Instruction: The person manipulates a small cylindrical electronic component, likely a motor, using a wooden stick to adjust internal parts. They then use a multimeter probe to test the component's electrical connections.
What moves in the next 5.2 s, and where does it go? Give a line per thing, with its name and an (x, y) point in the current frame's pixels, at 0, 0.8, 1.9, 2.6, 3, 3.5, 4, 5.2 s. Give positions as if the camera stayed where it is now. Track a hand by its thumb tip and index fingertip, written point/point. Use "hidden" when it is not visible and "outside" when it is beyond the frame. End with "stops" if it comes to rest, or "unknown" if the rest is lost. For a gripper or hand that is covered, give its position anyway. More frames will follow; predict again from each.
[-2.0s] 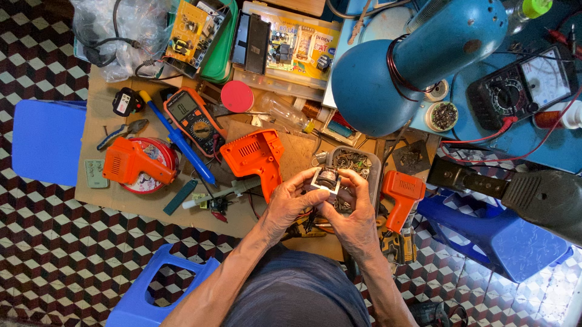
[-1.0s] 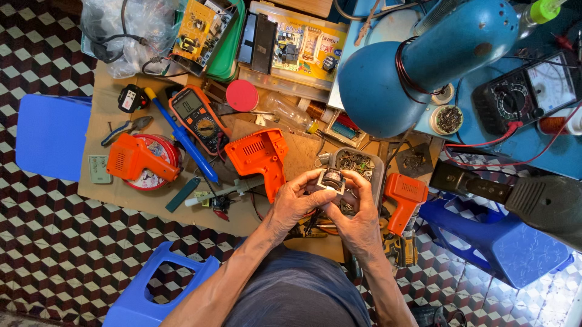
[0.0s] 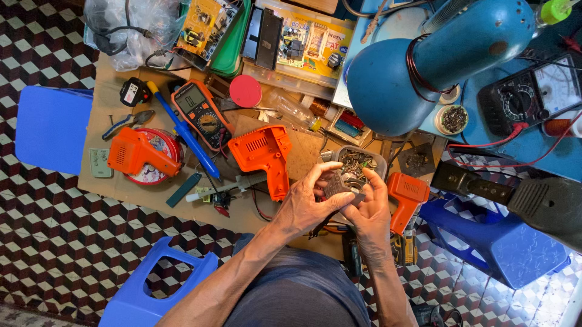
small transformer with coil and metal core: (344, 183) (347, 186) (349, 187) (344, 192) (343, 192) (345, 193) (344, 187) (345, 196)
left hand: (348, 198)/(339, 165) (340, 202)/(339, 171) (344, 202)/(341, 173) (349, 206)/(344, 175) (350, 208)/(344, 175) (351, 205)/(345, 174) (339, 200)/(339, 172) (333, 193)/(336, 183)
right hand: (342, 204)/(365, 168) (337, 207)/(364, 174) (339, 208)/(365, 176) (344, 209)/(365, 176) (346, 211)/(363, 178) (348, 208)/(362, 179) (331, 209)/(361, 177) (337, 205)/(358, 190)

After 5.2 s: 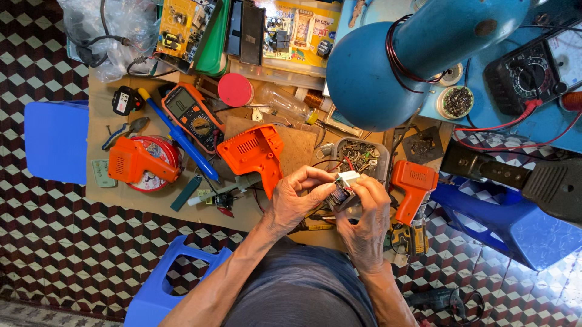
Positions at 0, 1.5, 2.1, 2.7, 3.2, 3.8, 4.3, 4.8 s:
left hand: (329, 189)/(332, 178) (329, 188)/(332, 181) (328, 188)/(332, 181) (322, 179)/(331, 170) (323, 179)/(331, 167) (328, 175)/(335, 166) stops
right hand: (335, 201)/(354, 185) (335, 201)/(353, 186) (335, 202)/(353, 185) (329, 203)/(354, 172) (332, 204)/(351, 169) (335, 205)/(351, 168) (332, 207)/(348, 169) (330, 207)/(346, 169)

